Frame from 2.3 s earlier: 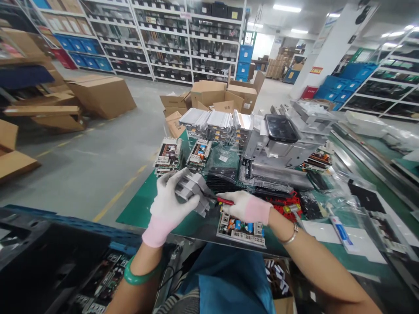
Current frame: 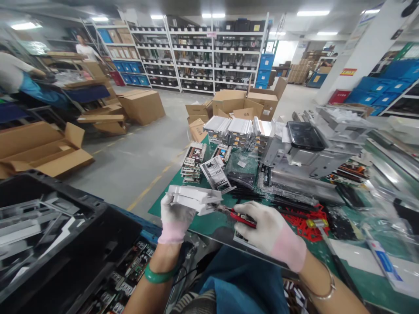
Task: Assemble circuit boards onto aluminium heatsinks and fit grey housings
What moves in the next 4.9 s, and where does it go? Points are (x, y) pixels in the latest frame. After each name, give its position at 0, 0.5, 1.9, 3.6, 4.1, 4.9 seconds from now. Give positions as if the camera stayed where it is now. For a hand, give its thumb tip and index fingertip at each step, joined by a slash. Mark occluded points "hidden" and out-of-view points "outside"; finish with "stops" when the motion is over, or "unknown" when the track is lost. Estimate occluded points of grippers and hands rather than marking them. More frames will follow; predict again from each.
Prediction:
red-handled pliers: (240, 217) (234, 216) (228, 191) (370, 204) (373, 218) (369, 215)
grey housing cover: (194, 194) (194, 195) (209, 197) hidden (208, 191) (182, 196)
grey housing cover: (194, 204) (194, 205) (211, 206) hidden (207, 206) (189, 205)
left hand: (174, 190)/(182, 188) (175, 192)/(179, 191) (211, 212)/(197, 194) unknown
right hand: (238, 222)/(233, 211) (234, 219)/(231, 207) (230, 198)/(234, 195) (368, 210)/(367, 208) (367, 215)/(366, 209) (340, 248)/(338, 242)

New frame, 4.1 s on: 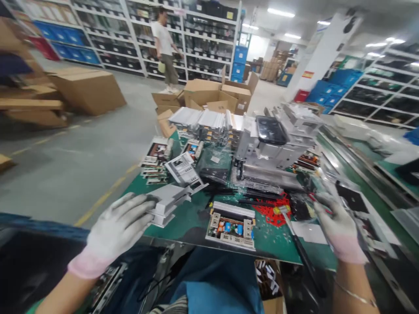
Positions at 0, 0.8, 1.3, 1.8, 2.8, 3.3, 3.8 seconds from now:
grey housing cover: (168, 197) (136, 207) (231, 222) (229, 222) (233, 223) stops
grey housing cover: (168, 215) (147, 216) (143, 209) stops
yellow-headed mallet: (296, 242) (296, 242) (296, 242) (296, 242) (298, 232) (299, 257) (270, 260)
left hand: (145, 221)/(149, 222) (117, 225)/(113, 221) (217, 236)/(211, 227) (221, 247)/(213, 205) (216, 242)/(217, 207) stops
right hand: (312, 198)/(311, 193) (294, 230)/(293, 224) (274, 236)/(274, 225) (237, 241)/(246, 209) (306, 250)/(307, 252) (283, 285)/(271, 287) (259, 279)/(252, 284)

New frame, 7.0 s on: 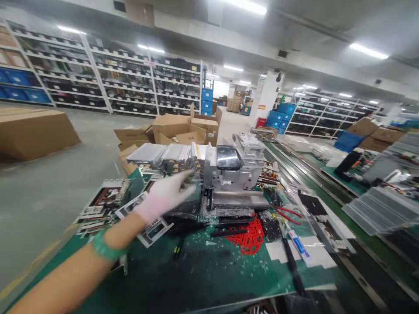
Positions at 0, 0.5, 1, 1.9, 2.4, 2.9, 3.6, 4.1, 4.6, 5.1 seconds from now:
aluminium heatsink with yellow strip: (202, 153) (191, 149) (178, 145) (193, 287) (182, 282) (192, 280) (191, 280) (193, 271) stops
thin black strip: hidden hidden hidden (194, 230) (199, 260) (214, 270) (204, 271) (237, 268) (239, 293) (208, 297)

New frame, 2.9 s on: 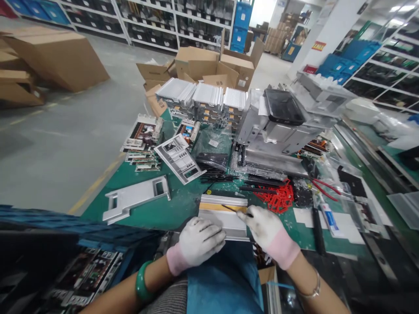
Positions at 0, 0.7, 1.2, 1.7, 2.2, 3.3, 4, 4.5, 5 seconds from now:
aluminium heatsink with yellow strip: (223, 217) (223, 217) (224, 211) (224, 211) (225, 211) (226, 209) (223, 215) stops
thin black strip: (234, 210) (226, 209) (254, 214) (254, 230) (229, 226) (221, 223) stops
circuit board with white connectors: (143, 133) (143, 133) (143, 133) (143, 133) (143, 133) (143, 133) (143, 133) (143, 133) (184, 165)
left hand: (225, 238)/(225, 235) (227, 239)/(226, 237) (222, 231)/(221, 228) (222, 231)/(223, 229) (219, 233)/(222, 225) (223, 231)/(222, 222) (196, 200)/(196, 191) (138, 154)/(139, 141) (172, 185)/(164, 171)
right hand: (250, 218)/(238, 215) (235, 211)/(236, 215) (276, 228)/(263, 221) (279, 238)/(268, 234) (255, 230)/(245, 227) (329, 226)/(322, 223) (348, 234)/(355, 241) unknown

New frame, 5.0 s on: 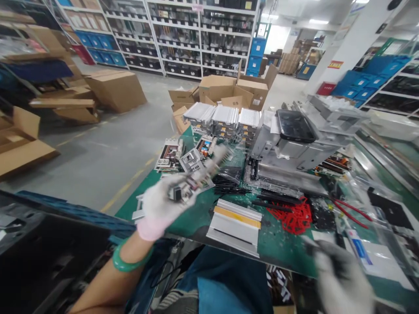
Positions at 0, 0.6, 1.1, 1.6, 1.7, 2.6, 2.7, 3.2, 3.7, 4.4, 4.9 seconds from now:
aluminium heatsink with yellow strip: (235, 228) (235, 228) (235, 228) (235, 228) (235, 228) (237, 223) (236, 222) (236, 222) (237, 222) (238, 218) (235, 230)
circuit board with white connectors: (202, 174) (255, 216) (255, 220) (237, 236) (235, 241) (235, 228) (234, 228) (233, 228) (234, 228) (242, 230) (238, 244)
black clamp strip: hidden hidden hidden hidden hidden hidden hidden hidden hidden (283, 203) (283, 240)
left hand: (192, 191)/(186, 178) (235, 234)/(241, 220) (241, 238)/(240, 222) (207, 236)/(225, 234) (208, 242)/(225, 241) (215, 246)/(223, 215) (215, 246)/(222, 216) (216, 242)/(220, 221) (218, 241)/(220, 222) (244, 250)/(246, 225) (237, 269)/(243, 238)

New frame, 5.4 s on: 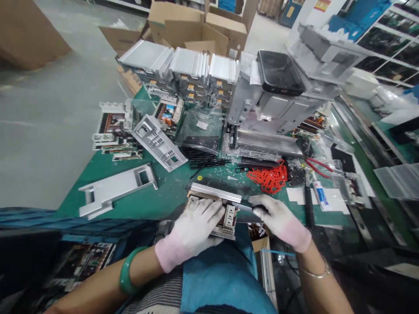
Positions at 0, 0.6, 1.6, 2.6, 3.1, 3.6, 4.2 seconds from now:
grey housing cover with cutouts: (160, 143) (160, 143) (160, 143) (160, 143) (160, 143) (160, 143) (151, 137)
aluminium heatsink with yellow strip: (214, 204) (215, 205) (225, 207) (290, 141) (262, 143) (263, 151) (280, 150)
circuit board with white connectors: (217, 215) (218, 218) (228, 217) (289, 137) (264, 139) (265, 145) (280, 143)
black clamp strip: (241, 206) (235, 205) (228, 202) hidden hidden hidden hidden
left hand: (220, 237)/(224, 210) (222, 241)/(223, 211) (237, 238)/(236, 210) (307, 157)/(296, 144) (270, 152)/(260, 140) (270, 154)/(261, 140) (175, 161)/(166, 134)
right hand: (256, 207)/(248, 204) (250, 206)/(250, 208) (243, 230)/(233, 216) unknown

